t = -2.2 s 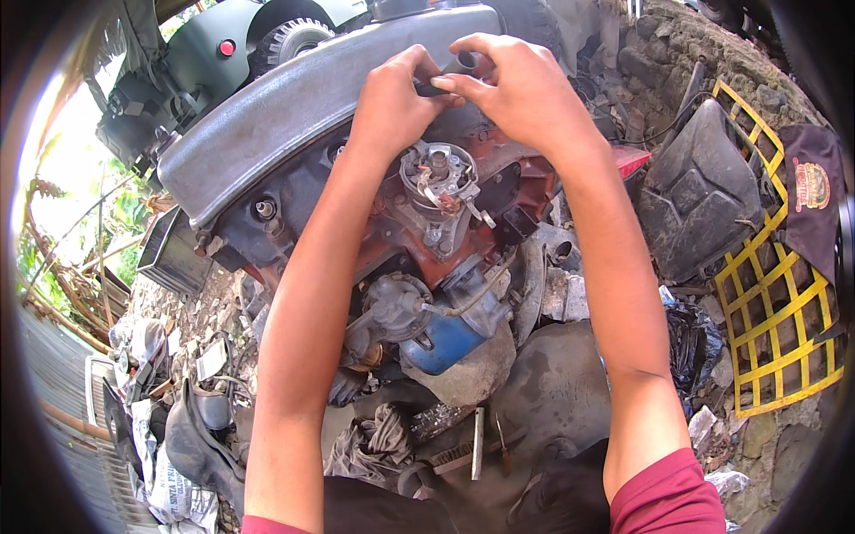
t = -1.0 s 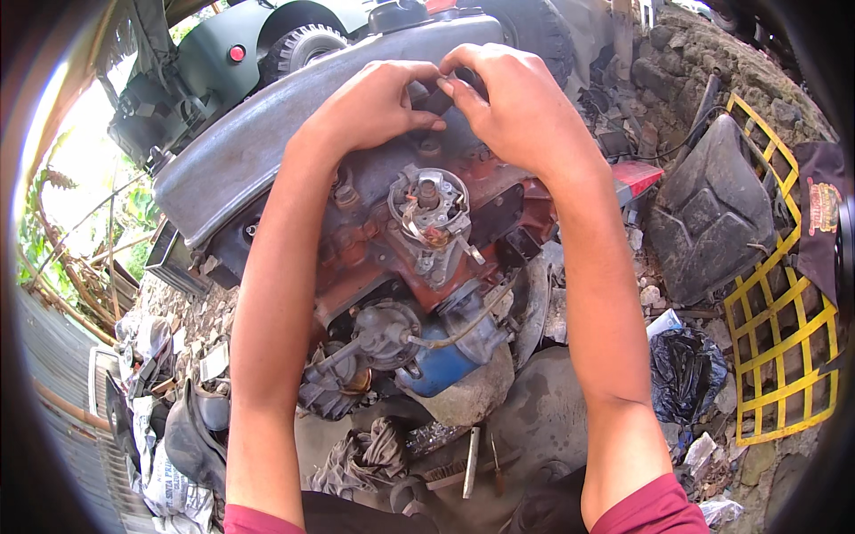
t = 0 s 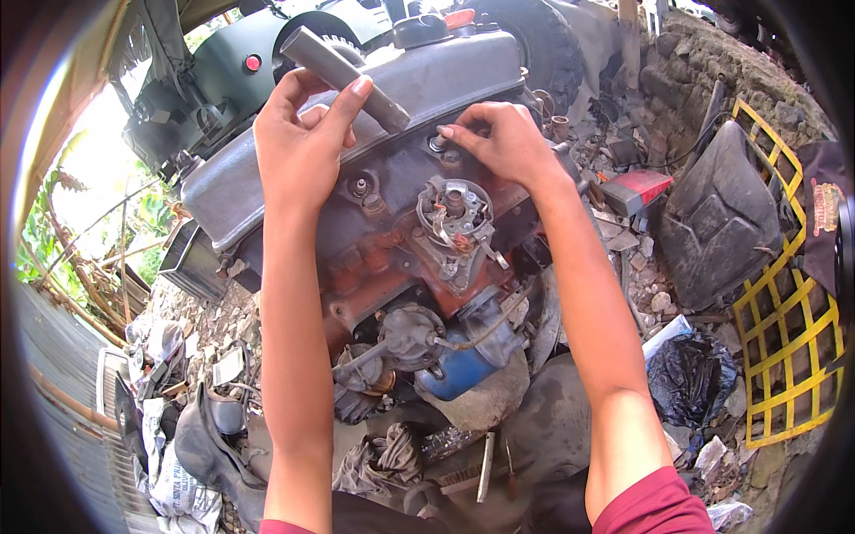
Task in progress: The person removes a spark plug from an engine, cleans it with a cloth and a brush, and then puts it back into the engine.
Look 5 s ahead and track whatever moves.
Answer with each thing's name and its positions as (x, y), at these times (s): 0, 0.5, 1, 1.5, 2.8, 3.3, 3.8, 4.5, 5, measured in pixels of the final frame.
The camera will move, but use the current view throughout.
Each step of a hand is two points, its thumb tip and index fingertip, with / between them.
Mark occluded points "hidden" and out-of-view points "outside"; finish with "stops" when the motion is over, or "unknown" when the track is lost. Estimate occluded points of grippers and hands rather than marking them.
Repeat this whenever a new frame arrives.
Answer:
metal tube socket wrench: (345, 79) (328, 113) (368, 127) (361, 126) (370, 134) (374, 134) stops
left hand: (368, 82)/(342, 82) (345, 120)/(327, 110) (387, 142)/(366, 125) (378, 136)/(360, 121) (387, 143)/(369, 130) stops

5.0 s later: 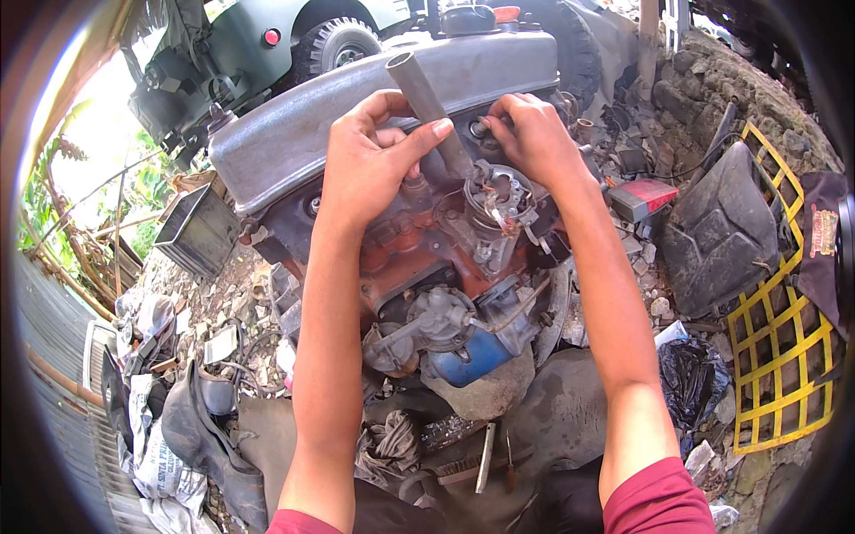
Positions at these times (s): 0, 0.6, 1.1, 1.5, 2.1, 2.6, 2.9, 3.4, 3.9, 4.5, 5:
metal tube socket wrench: (430, 115) (433, 115) (436, 118) (435, 116) (436, 118) (440, 119) (438, 117) (418, 146) (492, 252) (584, 418) (547, 445)
spark plug: (478, 128) (478, 129) (478, 128) (481, 129) (482, 130) (487, 126) (503, 112) (541, 110) (645, 132) (630, 294) (569, 404)
left hand: (447, 125)/(425, 111) (449, 129)/(425, 110) (454, 130)/(429, 112) (455, 129)/(430, 111) (455, 131)/(432, 116) (456, 133)/(435, 116) (456, 126)/(437, 111) (408, 132)/(431, 129) (468, 209)/(542, 203) (587, 422)/(583, 417) (536, 446)/(537, 432)
right hand: (489, 120)/(500, 120) (490, 129)/(496, 122) (483, 127)/(492, 119) (487, 126)/(487, 114) (488, 129)/(491, 119) (488, 124)/(488, 102) (511, 95)/(514, 84) (532, 58)/(523, 60) (651, 114)/(634, 122) (625, 299)/(621, 291) (571, 408)/(566, 397)

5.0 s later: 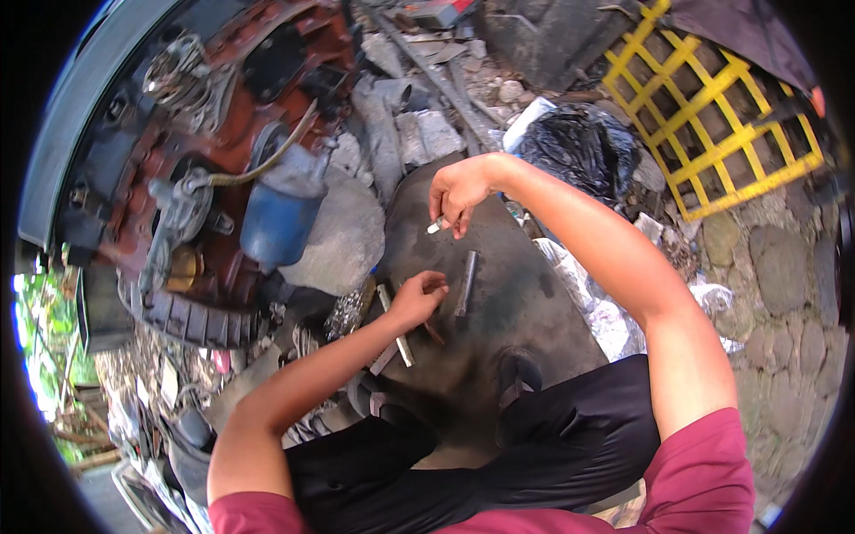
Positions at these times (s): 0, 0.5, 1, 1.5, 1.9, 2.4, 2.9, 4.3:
spark plug: (440, 226) (352, 356) (288, 367) (320, 399) (298, 390) (289, 383) (278, 374) (257, 369)
clear plastic bottle with blue cap: (349, 308) (356, 309) (361, 309) (373, 338) (233, 373) (194, 344) (182, 312) (168, 321)
left hand: (444, 289)/(440, 273) (346, 353)/(346, 341) (293, 370)/(297, 366) (310, 394)/(327, 388) (285, 381)/(291, 380) (272, 370)/(292, 364) (266, 366)/(282, 357) (262, 365)/(260, 354)
right hand: (442, 228)/(435, 220) (341, 349)/(350, 350) (375, 301)/(340, 298) (349, 364)/(369, 349) (194, 402)/(210, 386) (218, 410)/(169, 350) (210, 397)/(156, 320) (190, 406)/(148, 332)

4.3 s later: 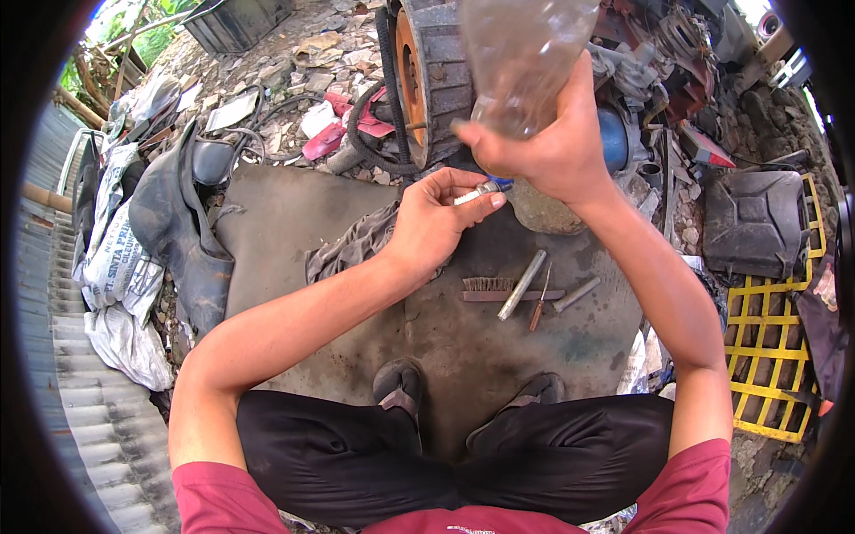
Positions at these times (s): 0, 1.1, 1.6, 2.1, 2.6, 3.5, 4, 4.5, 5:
spark plug: (476, 194) hidden (416, 227) (401, 211) (384, 188) (430, 183) (412, 194) (395, 204) (406, 172)
clear plastic bottle with blue cap: (521, 73) (486, 204) (496, 264) (576, 235) stops
grey cloth rag: (361, 244) (361, 244) (361, 244) (397, 257) (402, 194) (523, 195) (546, 194) (518, 216) (523, 202)
left hand: (500, 198)/(490, 187) (427, 184)/(417, 181) (422, 235)/(415, 231) (413, 216)/(403, 211) (393, 203)/(383, 193) (413, 206)/(438, 140) (414, 209)/(452, 138) (411, 159)/(421, 200) (436, 151)/(429, 189)
right hand: (464, 132)/(525, 52) (501, 217)/(489, 176) (514, 277)/(498, 243) (444, 240)/(448, 238) (429, 155)/(407, 157) (446, 196)/(444, 159) (460, 176)/(462, 166) (433, 219)/(437, 186) (456, 154)/(445, 164)

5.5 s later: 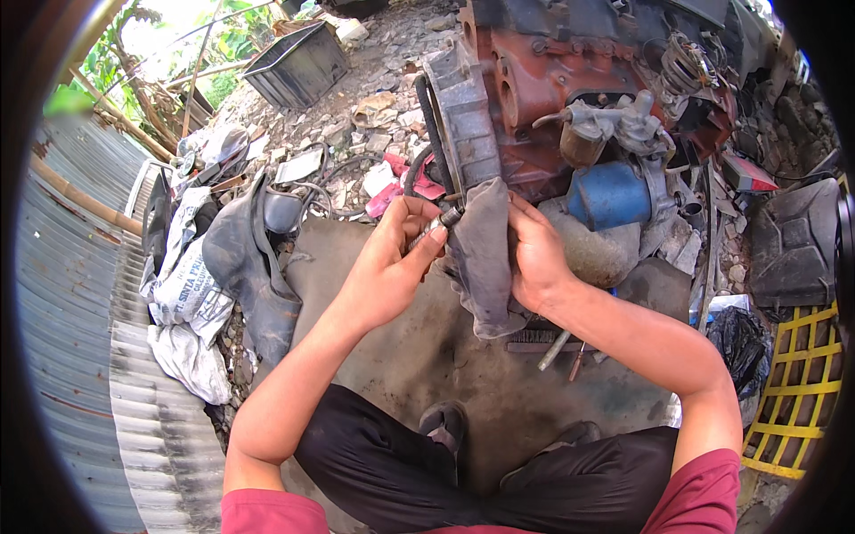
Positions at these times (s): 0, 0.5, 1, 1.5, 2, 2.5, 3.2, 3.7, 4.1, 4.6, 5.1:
spark plug: (444, 220) (451, 268) (494, 274) (499, 277) (495, 280) (499, 275) (433, 214) (417, 198) (438, 223) (437, 207) (403, 201)
grey cloth rag: (485, 258) (479, 303) (442, 304) stops
wooden-handled wire brush: (537, 342) (537, 342) (542, 343) (540, 346) (540, 360) (550, 333) (502, 262) (478, 259) (465, 223) (493, 216) (482, 246)
left hand: (440, 227)/(436, 220) (458, 268)/(458, 269) (489, 278)/(489, 277) (495, 281)/(493, 280) (493, 283)/(491, 282) (496, 281)/(494, 279) (436, 220)/(446, 232) (406, 206)/(425, 211) (428, 211)/(445, 231) (420, 208)/(432, 217) (390, 191)/(409, 201)
right hand: (500, 198)/(477, 194) (515, 331)/(520, 321) (525, 347)/(523, 334) (521, 355)/(511, 345) (518, 372)/(515, 363) (522, 349)/(515, 334) (506, 231)/(508, 197) (474, 269)/(477, 216) (463, 241)/(472, 175) (484, 230)/(496, 171) (483, 260)/(489, 210)

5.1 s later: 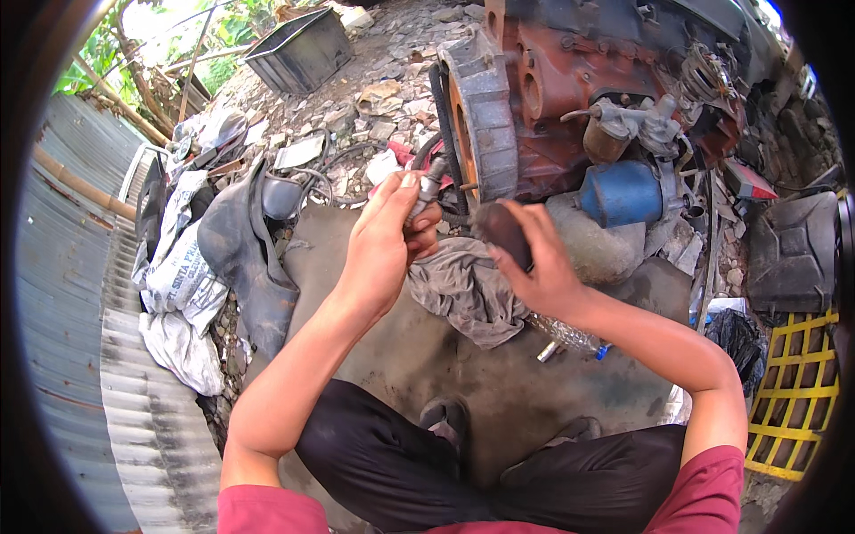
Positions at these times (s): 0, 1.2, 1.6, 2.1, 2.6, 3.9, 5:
spark plug: (429, 186) (450, 199) (454, 185) (445, 188) (439, 189) (466, 200) (457, 195)
wooden-handled wire brush: (504, 236) (518, 231) (521, 209) (514, 218) (511, 229) (535, 190) (511, 203)
left hand: (416, 175)/(434, 186) (465, 206)/(447, 184) (443, 191)/(449, 199) (429, 178)/(456, 188) (422, 178)/(452, 194) (448, 191)/(465, 202) (439, 189)/(462, 189)
right hand: (502, 251)/(510, 201) (515, 220)/(512, 172) (510, 223)/(523, 171) (506, 233)/(515, 175) (502, 243)/(509, 190) (534, 200)/(539, 148) (506, 227)/(512, 158)

